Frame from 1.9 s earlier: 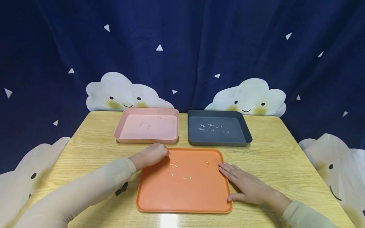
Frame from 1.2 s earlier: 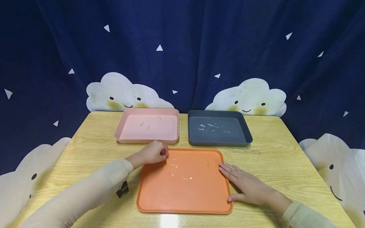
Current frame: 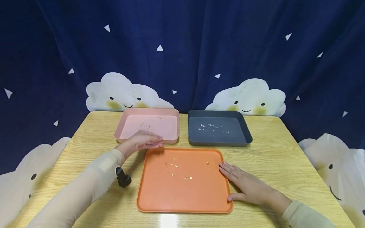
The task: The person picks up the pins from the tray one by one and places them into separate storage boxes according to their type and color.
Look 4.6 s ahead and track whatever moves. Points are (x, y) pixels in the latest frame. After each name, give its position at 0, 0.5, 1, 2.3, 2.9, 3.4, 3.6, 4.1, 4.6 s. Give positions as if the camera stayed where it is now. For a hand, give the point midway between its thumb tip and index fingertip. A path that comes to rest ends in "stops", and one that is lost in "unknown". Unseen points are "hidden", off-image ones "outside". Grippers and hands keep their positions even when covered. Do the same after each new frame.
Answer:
gold safety pin: (163, 142) (158, 130) (157, 119) hidden hidden (143, 118) stops
left hand: (164, 139) (160, 128) (158, 118) unknown

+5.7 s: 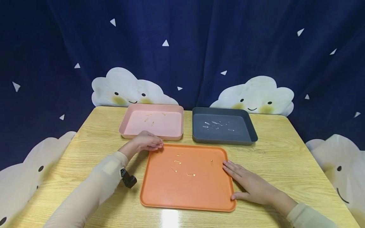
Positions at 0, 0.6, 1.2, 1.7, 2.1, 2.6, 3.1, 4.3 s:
gold safety pin: (163, 146) (162, 133) (162, 122) (162, 124) (161, 125) (164, 125) stops
left hand: (165, 142) (164, 132) (165, 120) (165, 121) (162, 123) (163, 123) (171, 125) (176, 171)

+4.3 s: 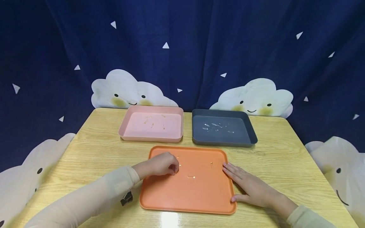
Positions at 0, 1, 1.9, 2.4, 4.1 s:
gold safety pin: hidden (170, 153) (157, 125) (151, 116) hidden
left hand: (176, 173) (172, 153) (158, 125) (153, 116) (151, 122)

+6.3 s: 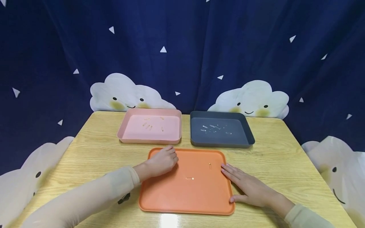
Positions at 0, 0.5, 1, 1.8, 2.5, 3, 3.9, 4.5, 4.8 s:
gold safety pin: hidden hidden (175, 161) (165, 141) (158, 123) (152, 114) hidden hidden hidden

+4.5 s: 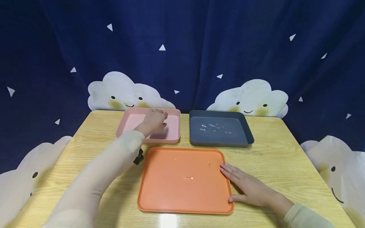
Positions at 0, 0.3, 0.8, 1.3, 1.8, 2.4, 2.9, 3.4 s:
left hand: (166, 121) (174, 135) (178, 156) (179, 157) (180, 156) (180, 156) (175, 154) (171, 155)

